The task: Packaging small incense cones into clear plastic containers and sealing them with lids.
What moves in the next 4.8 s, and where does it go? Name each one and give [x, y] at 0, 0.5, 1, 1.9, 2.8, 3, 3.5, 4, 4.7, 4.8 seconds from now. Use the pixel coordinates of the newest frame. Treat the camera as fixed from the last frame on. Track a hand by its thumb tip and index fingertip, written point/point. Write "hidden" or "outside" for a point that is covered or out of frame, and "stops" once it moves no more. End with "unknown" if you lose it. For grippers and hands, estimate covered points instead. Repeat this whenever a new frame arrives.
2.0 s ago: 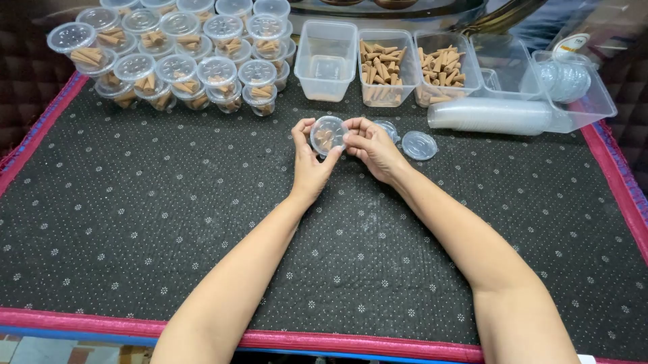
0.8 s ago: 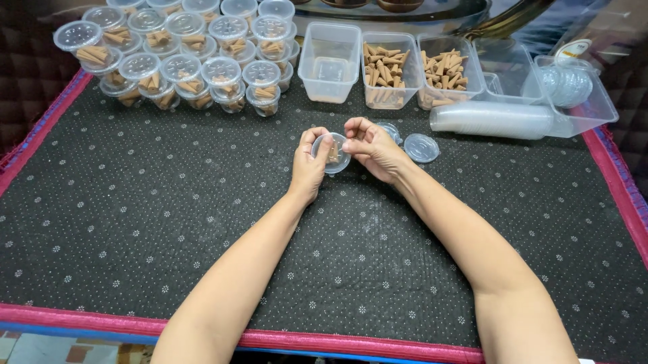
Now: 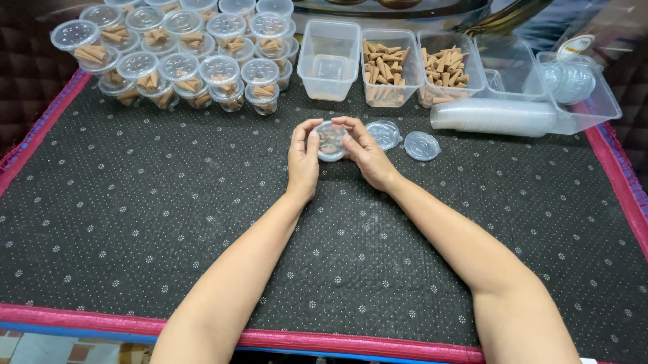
lidded clear cup of incense cones: [330, 142] [335, 138] [342, 140] [342, 150] [343, 155] [346, 150] [347, 153] [342, 157] [352, 145] [350, 148]
left hand: [315, 133]/[323, 121] [318, 137]/[319, 131] [334, 142]/[323, 134] [332, 138]/[322, 122] [328, 138]/[335, 135] [339, 142]/[326, 127] [335, 141]/[329, 128] [330, 136]/[332, 127] [344, 151]/[333, 137] [337, 145]/[334, 135]
right hand: [341, 134]/[333, 119] [350, 127]/[345, 119] [350, 126]/[350, 121] [344, 133]/[348, 131] [343, 136]/[349, 134] [347, 132]/[352, 130] [345, 134]/[348, 134] [340, 139]/[344, 136] [356, 126]/[358, 126] [351, 129]/[355, 127]

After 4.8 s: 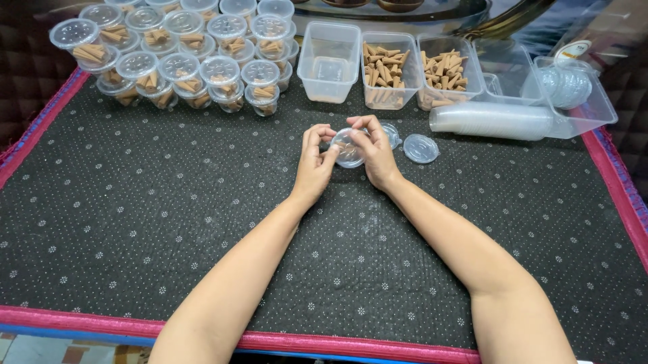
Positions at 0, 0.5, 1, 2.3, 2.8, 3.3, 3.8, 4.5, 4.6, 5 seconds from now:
lidded clear cup of incense cones: [349, 149] [350, 149] [349, 146] [344, 159] [344, 159] [345, 158] [344, 159] [334, 148] [329, 144] [249, 113]
left hand: [336, 146]/[334, 136] [338, 147]/[332, 139] [339, 148]/[330, 137] [332, 140]/[339, 133] [331, 141]/[340, 134] [331, 141]/[336, 136] [330, 139]/[339, 135] [335, 149]/[313, 131] [324, 144]/[308, 130] [235, 107]/[228, 106]
right hand: [351, 130]/[354, 128] [352, 130]/[354, 130] [354, 128]/[356, 128] [341, 139]/[345, 139] [341, 140]/[345, 139] [342, 140]/[344, 137] [342, 138]/[345, 138] [339, 129]/[339, 124] [337, 127]/[337, 123] [261, 120]/[264, 107]

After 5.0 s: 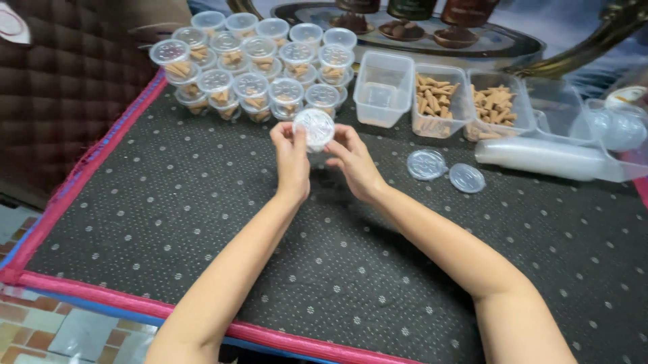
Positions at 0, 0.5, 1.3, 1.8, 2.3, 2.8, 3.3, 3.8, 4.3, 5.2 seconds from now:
lidded clear cup of incense cones: [313, 131] [213, 73] [208, 65] stops
small clear plastic cup: hidden hidden hidden [487, 148] [488, 148] [445, 143] [402, 137] stops
brown incense cone: hidden hidden hidden hidden hidden hidden hidden hidden [408, 129] [403, 143]
left hand: [301, 125]/[293, 124] [188, 79]/[189, 62] [225, 91]/[202, 78] [439, 168]/[454, 139] [479, 165]/[499, 135] [436, 153]/[456, 119] [411, 152]/[397, 120] [415, 150]/[401, 121] [421, 148]/[406, 117] [415, 153]/[400, 118]
right hand: [325, 139]/[327, 128] [229, 74]/[226, 66] [295, 108]/[286, 97] [532, 152]/[522, 134] [507, 152]/[511, 139] [513, 149]/[514, 137] [425, 94]/[426, 113] [417, 97]/[421, 116] [413, 135]/[410, 131] [418, 98]/[426, 124]

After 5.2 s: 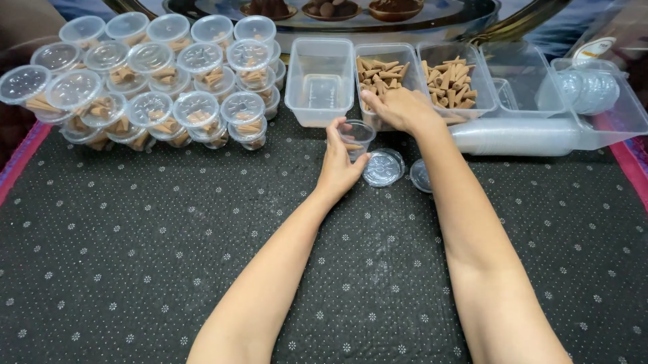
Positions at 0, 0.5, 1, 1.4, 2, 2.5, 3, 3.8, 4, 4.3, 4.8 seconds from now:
small clear plastic cup: [355, 140] [354, 137] [355, 135] [355, 136] [356, 136] [350, 135] [352, 136] [354, 135] [350, 133] [349, 135] [332, 162]
left hand: [368, 157]/[344, 119] [367, 157]/[343, 118] [370, 154]/[345, 113] [368, 155]/[343, 114] [368, 154]/[345, 118] [365, 148]/[341, 115] [368, 151]/[342, 113] [365, 154]/[344, 115] [365, 150]/[343, 115] [366, 153]/[339, 114] [346, 174]/[315, 143]
right hand: [361, 92]/[378, 117] [371, 105]/[379, 115] [358, 135]/[359, 132] [365, 91]/[371, 97] [361, 92]/[376, 107] [375, 71]/[371, 99] [347, 105]/[354, 132] [364, 90]/[374, 121] [370, 98]/[367, 98] [363, 119]/[358, 117] [376, 185]/[371, 158]

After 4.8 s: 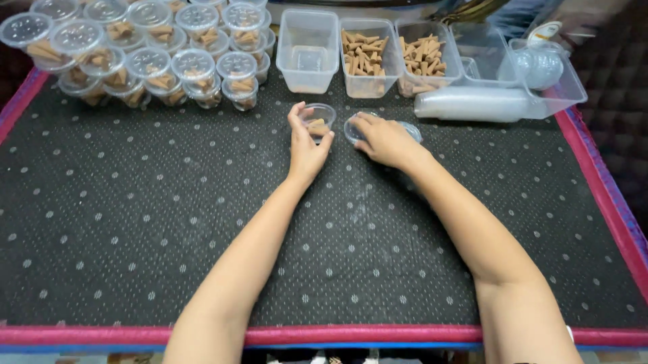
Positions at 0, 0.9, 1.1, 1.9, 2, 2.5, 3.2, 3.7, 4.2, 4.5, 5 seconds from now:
small clear plastic cup: [317, 121] [332, 152] [330, 151] [334, 154] [335, 154] [323, 146] [323, 142] [323, 141] [321, 143] [324, 143] [325, 146]
round clear plastic lid: [359, 128] [340, 134] [337, 138] [333, 134] [334, 137] [325, 135] [324, 135] [324, 138] [321, 140] [324, 140] [325, 145]
left hand: [330, 134]/[302, 104] [342, 168]/[320, 121] [344, 169]/[321, 122] [348, 171]/[322, 126] [349, 170]/[324, 126] [337, 158]/[319, 124] [325, 144]/[311, 130] [335, 155]/[313, 123] [337, 159]/[311, 127] [342, 159]/[315, 126] [317, 138]/[320, 128]
right hand: [357, 144]/[352, 120] [361, 135]/[349, 116] [349, 125]/[344, 120] [342, 127]/[330, 128] [341, 127]/[331, 125] [340, 138]/[327, 137] [333, 137]/[331, 129] [336, 132]/[335, 123] [331, 140]/[333, 126] [334, 135]/[333, 125] [337, 133]/[336, 123]

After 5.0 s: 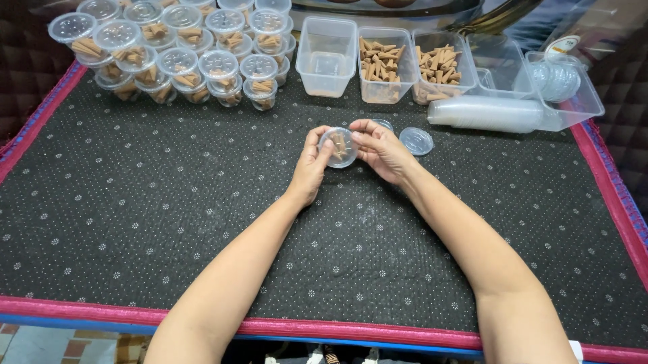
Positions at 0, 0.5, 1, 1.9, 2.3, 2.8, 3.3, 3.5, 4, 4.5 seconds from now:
left hand: [331, 139]/[334, 129] [331, 144]/[323, 129] [320, 136]/[315, 122] [324, 139]/[334, 134] [324, 138]/[332, 131] [325, 139]/[336, 133] [325, 141]/[337, 129] [343, 148]/[321, 126] [344, 153]/[325, 133] [341, 151]/[332, 137]
right hand: [350, 135]/[350, 125] [352, 131]/[342, 120] [344, 138]/[340, 119] [341, 145]/[339, 131] [346, 136]/[345, 127] [341, 142]/[343, 134] [344, 139]/[344, 130] [350, 133]/[349, 124] stops

